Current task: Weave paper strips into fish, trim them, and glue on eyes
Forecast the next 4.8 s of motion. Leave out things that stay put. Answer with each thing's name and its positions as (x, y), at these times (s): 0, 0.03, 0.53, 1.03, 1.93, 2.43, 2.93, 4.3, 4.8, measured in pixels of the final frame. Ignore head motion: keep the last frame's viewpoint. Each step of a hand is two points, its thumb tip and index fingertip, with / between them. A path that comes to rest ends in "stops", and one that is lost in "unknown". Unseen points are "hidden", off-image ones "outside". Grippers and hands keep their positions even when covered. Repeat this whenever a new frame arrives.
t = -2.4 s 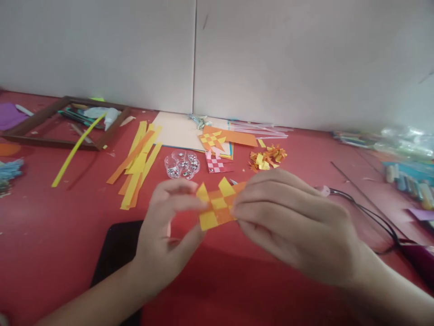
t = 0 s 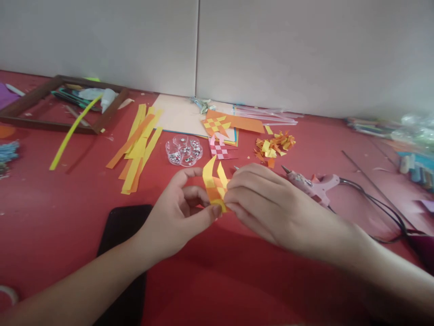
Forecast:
orange and yellow woven paper fish: (215, 188) (215, 188) (221, 186) (224, 184) (212, 197) (220, 209) (221, 210) (218, 206) (217, 206)
pink hot glue gun: (313, 187) (313, 187) (313, 187) (313, 187) (324, 177) (313, 200) (293, 240) (292, 244) (297, 208)
left hand: (227, 206)/(206, 176) (227, 206)/(206, 176) (226, 206)/(206, 174) (209, 198)/(217, 192) (205, 179)/(200, 171) (216, 195)/(208, 188) (220, 198)/(210, 198) (215, 200)/(208, 202) (214, 202)/(212, 206)
right hand: (235, 204)/(233, 215) (235, 203)/(234, 214) (243, 191)/(240, 201) (286, 134)/(293, 140) (339, 175)/(329, 163) unknown

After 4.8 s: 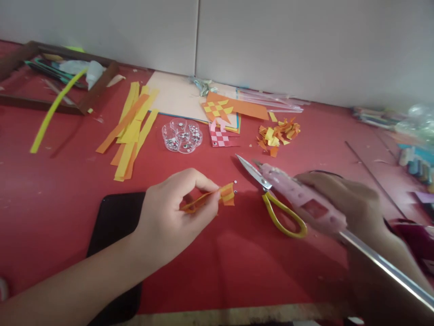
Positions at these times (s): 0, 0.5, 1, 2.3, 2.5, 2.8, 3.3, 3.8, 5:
orange and yellow woven paper fish: (218, 195) (218, 199) (217, 195) (221, 204) (221, 206) (221, 206) (222, 200) stops
pink hot glue gun: (302, 197) (313, 185) (323, 173) stops
small googly eye: (235, 192) (236, 187) (237, 183) hidden hidden hidden (227, 185) hidden hidden
left hand: (215, 190)/(213, 194) (215, 179)/(207, 176) (214, 179)/(207, 175) (223, 193)/(220, 188) (222, 193)/(220, 188) (222, 194)/(220, 189) (223, 194)/(220, 187) (222, 198)/(222, 192) (222, 201)/(224, 194)

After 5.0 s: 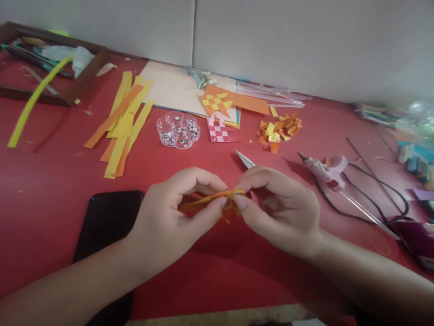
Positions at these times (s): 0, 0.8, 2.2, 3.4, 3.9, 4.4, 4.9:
orange and yellow woven paper fish: (218, 198) (230, 210) (224, 197) (224, 192) (227, 195) (226, 193) (224, 193)
pink hot glue gun: (325, 171) (325, 171) (325, 171) (317, 169) (314, 188) (307, 226) (306, 225)
left hand: (220, 201)/(222, 194) (219, 183)/(216, 169) (225, 196)/(216, 199) (221, 183)/(211, 187) (223, 189)/(213, 191) (217, 193)/(212, 194) (211, 194)/(212, 193)
right hand: (239, 196)/(241, 203) (247, 178)/(237, 163) (245, 184)/(245, 190) (332, 172)/(318, 167) unknown

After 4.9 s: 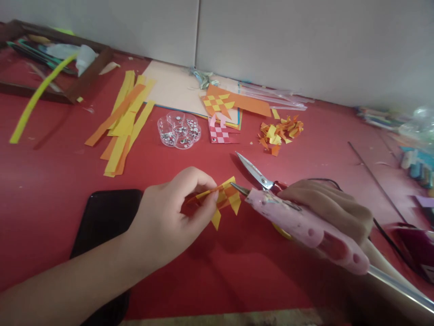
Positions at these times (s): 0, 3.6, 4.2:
orange and yellow woven paper fish: (222, 195) (224, 200) (205, 174)
pink hot glue gun: (305, 229) (322, 172) (321, 169)
left hand: (209, 195)/(210, 194) (211, 199)/(211, 196) (193, 158)/(189, 162)
right hand: (292, 205)/(281, 203) (313, 172)/(313, 158) (273, 179)/(264, 183)

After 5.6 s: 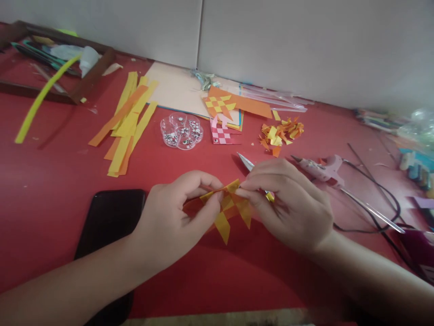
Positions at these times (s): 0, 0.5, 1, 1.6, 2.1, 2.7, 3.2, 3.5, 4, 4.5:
orange and yellow woven paper fish: (227, 201) (228, 202) (230, 200) (235, 209) (241, 213) (240, 213) (241, 213) (239, 211) (233, 196) (230, 168)
small googly eye: (238, 188) (238, 189) (239, 190) (245, 198) (251, 206) (252, 206) (254, 206) (253, 206) (233, 175) (215, 154)
left hand: (220, 195)/(220, 192) (219, 197)/(221, 196) (219, 199)/(221, 197) (223, 209)/(232, 210) (227, 213)/(236, 216) (225, 213)/(237, 217) (225, 212)/(243, 218) (226, 213)/(245, 215) (222, 185)/(213, 187) (228, 182)/(220, 169)
right hand: (242, 188)/(240, 196) (242, 189)/(234, 196) (245, 193)/(245, 180) (246, 202)/(242, 198) (249, 208)/(247, 205) (249, 206)/(248, 206) (250, 216)/(244, 199) (250, 207)/(246, 203) (245, 201)/(236, 174) (254, 156)/(252, 159)

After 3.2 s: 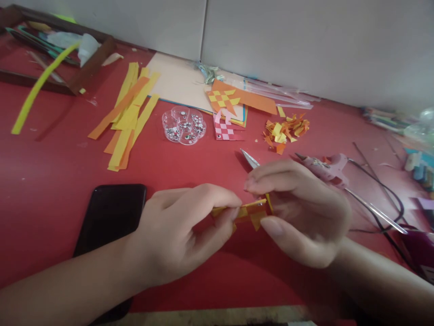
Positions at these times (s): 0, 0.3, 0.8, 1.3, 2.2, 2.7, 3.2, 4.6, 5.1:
orange and yellow woven paper fish: (245, 211) (243, 209) (237, 194) (234, 165) (226, 85) (228, 94) stops
scissors with red and yellow handles: (252, 161) (252, 161) (252, 161) (252, 161) (252, 161) (252, 161) (313, 190) (324, 207) (325, 209)
clear flower-shaped tray of googly eyes: (184, 126) (184, 126) (184, 126) (184, 126) (184, 126) (184, 126) (185, 120) (184, 93) (184, 93)
small googly eye: (260, 204) (259, 204) (238, 171) (219, 150) hidden hidden hidden hidden hidden
left hand: (230, 209)/(248, 217) (230, 210)/(251, 213) (226, 182)/(217, 184) (232, 179)/(223, 166) (224, 161)/(221, 166) (210, 157)/(211, 165) (193, 150)/(178, 99) (138, 102)/(129, 91) unknown
right hand: (256, 214)/(250, 197) (255, 205)/(252, 201) (251, 199)/(241, 171) (260, 153)/(257, 156) (230, 75)/(231, 69) (241, 78)/(244, 73) (262, 177)/(266, 161) (295, 209)/(296, 198) (301, 207)/(300, 198)

